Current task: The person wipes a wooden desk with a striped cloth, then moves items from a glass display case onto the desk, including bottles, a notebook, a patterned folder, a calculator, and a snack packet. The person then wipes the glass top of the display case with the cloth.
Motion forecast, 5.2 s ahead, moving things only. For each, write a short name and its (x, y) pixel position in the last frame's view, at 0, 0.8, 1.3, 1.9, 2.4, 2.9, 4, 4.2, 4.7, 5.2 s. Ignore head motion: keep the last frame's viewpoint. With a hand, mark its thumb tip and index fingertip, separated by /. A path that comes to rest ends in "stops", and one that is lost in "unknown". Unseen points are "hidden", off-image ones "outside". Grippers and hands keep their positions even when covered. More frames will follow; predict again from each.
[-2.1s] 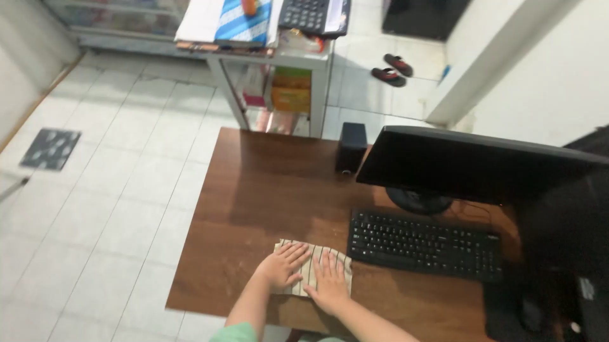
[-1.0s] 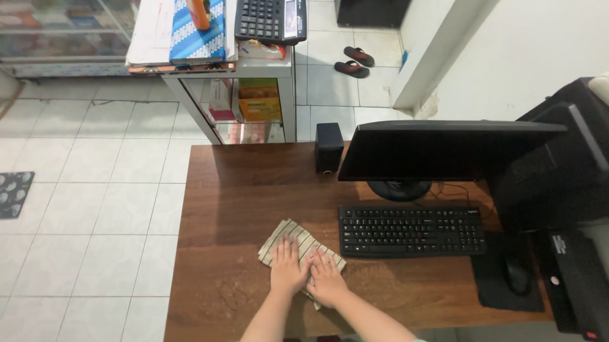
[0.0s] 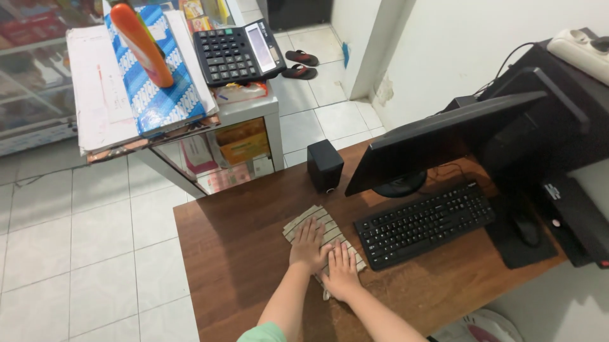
striped beige cloth: (324, 247) (309, 277) (296, 329) (307, 314) (303, 334) outside (246, 335) (242, 321) (267, 291) (281, 278)
left hand: (332, 243)/(322, 223) (315, 279)/(311, 256) outside/(295, 311) (308, 313)/(306, 281) (300, 333)/(291, 302) outside (238, 331)/(229, 302) (235, 316)/(228, 287) (266, 285)/(270, 258) (279, 270)/(285, 243)
right hand: (318, 271)/(331, 245) (308, 308)/(315, 276) outside/(305, 327) (302, 320)/(318, 294) outside/(314, 314) outside outside/(250, 312) (234, 327)/(250, 297) (264, 298)/(280, 277) (272, 280)/(290, 262)

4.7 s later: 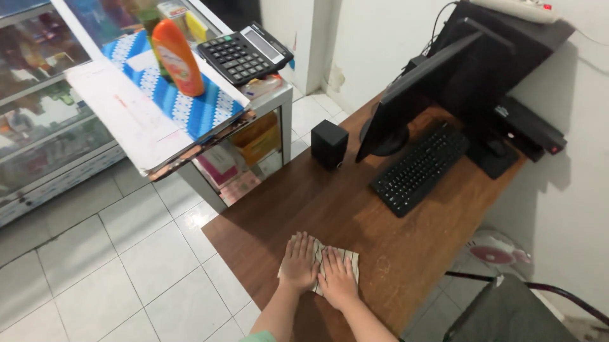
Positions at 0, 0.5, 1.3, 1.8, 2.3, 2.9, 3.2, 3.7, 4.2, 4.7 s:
striped beige cloth: (320, 266) (328, 249) (334, 198) (336, 196) (342, 170) (341, 144) (341, 142) (323, 171) (336, 158) (345, 136)
small black speaker: (329, 144) (329, 144) (329, 144) (330, 137) (326, 116) (319, 104) (318, 104) (323, 110) (321, 106) (320, 101)
left hand: (318, 260)/(311, 236) (324, 242)/(320, 218) (327, 184)/(332, 172) (343, 138)/(312, 116) (341, 117)/(309, 98) (335, 106)/(301, 84) (334, 105)/(299, 83) (336, 110)/(302, 91) (335, 106)/(300, 88) (336, 102)/(300, 81)
right hand: (319, 273)/(324, 251) (320, 255)/(329, 233) (329, 196)/(344, 188) (313, 186)/(341, 182) (322, 162)/(339, 158) (326, 134)/(339, 131) (324, 136)/(334, 130) (294, 173)/(308, 161) (307, 154)/(326, 143) (325, 129)/(340, 120)

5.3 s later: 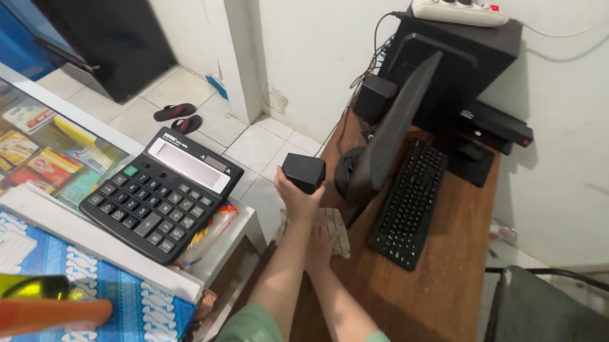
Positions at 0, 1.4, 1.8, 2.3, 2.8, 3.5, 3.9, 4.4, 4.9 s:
striped beige cloth: (322, 232) (325, 280) (310, 281) (262, 326) outside outside outside outside outside
small black speaker: (304, 173) (319, 219) stops
left hand: (325, 186)/(278, 167) (320, 260)/(316, 241) (311, 300)/(300, 276) outside/(243, 334) outside outside outside outside outside
right hand: (295, 241)/(307, 224) (305, 298)/(311, 272) (311, 302)/(314, 277) outside/(259, 337) outside outside outside outside outside

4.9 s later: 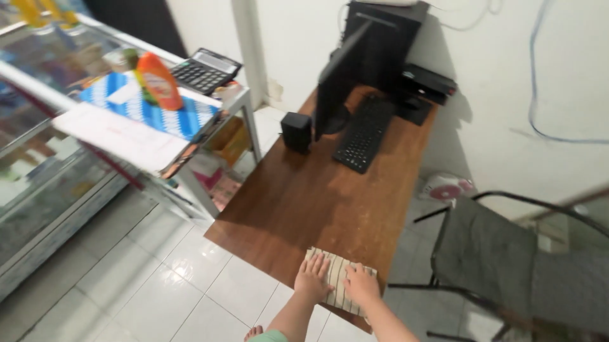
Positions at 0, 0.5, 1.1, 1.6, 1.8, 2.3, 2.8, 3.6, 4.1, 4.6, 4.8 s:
striped beige cloth: (339, 282) (325, 274) stops
orange bottle: (159, 81) (159, 81) (159, 81) (158, 84) (166, 89) (227, 71) (301, 92) (332, 153) (334, 159) stops
green bottle: (139, 76) (139, 76) (139, 76) (134, 72) (143, 81) (201, 67) (284, 90) (307, 149) (316, 161) (320, 163) (320, 164)
left hand: (335, 286)/(328, 258) (287, 192)/(290, 186) (129, 90)/(98, 57) (139, 85)/(113, 59) (146, 89)/(136, 73) (207, 77)/(194, 59) (291, 98)/(280, 86) (312, 154)/(305, 145) (320, 167)/(313, 159) stops
right hand: (344, 278)/(346, 271) (299, 196)/(296, 193) (162, 92)/(179, 58) (158, 98)/(165, 62) (169, 99)/(172, 70) (223, 88)/(238, 46) (291, 111)/(305, 75) (320, 162)/(336, 140) (326, 165)/(337, 148) stops

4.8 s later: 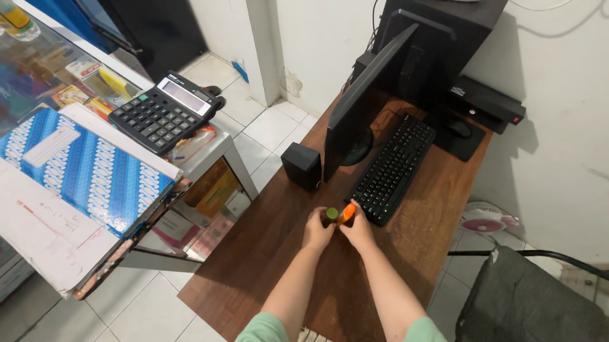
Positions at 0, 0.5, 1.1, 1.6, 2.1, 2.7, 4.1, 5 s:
stack of white papers: (50, 228) (50, 228) (50, 228) (50, 228) (65, 221) (50, 225) (34, 233) (0, 267)
blue and white patterned notebook: (86, 171) (86, 171) (86, 171) (86, 171) (86, 171) (69, 172) (51, 183) (51, 171)
left hand: (334, 225)/(325, 210) (326, 231)/(316, 212) (283, 215)/(279, 195) (114, 153)/(111, 141) (27, 170)/outside (0, 200)/outside (16, 211)/(24, 210) outside
right hand: (340, 226)/(352, 199) (337, 225)/(361, 197) (327, 197)/(348, 177) (199, 175)/(213, 151) (146, 186)/(171, 160) (79, 239)/(98, 176) (72, 233)/(106, 185) (75, 224)/(107, 180)

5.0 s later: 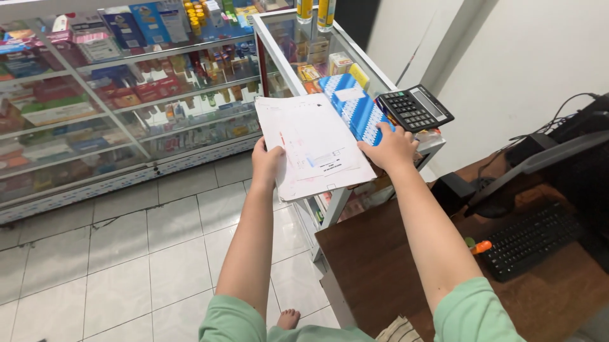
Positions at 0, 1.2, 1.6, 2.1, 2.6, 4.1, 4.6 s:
stack of white papers: (312, 144) (323, 196) (312, 229) (336, 279) (373, 274) (372, 260) (372, 260)
left hand: (284, 153)/(272, 136) (288, 193)/(275, 183) (277, 239)/(263, 221) (299, 285)/(292, 278) (350, 278)/(340, 270) (339, 237)/(333, 233) (330, 155)/(333, 154)
right hand: (359, 142)/(378, 127) (354, 191)/(363, 178) (349, 227)/(356, 217) (364, 277)/(371, 265) (397, 268)/(404, 262) (403, 237)/(404, 231) (405, 166)/(411, 158)

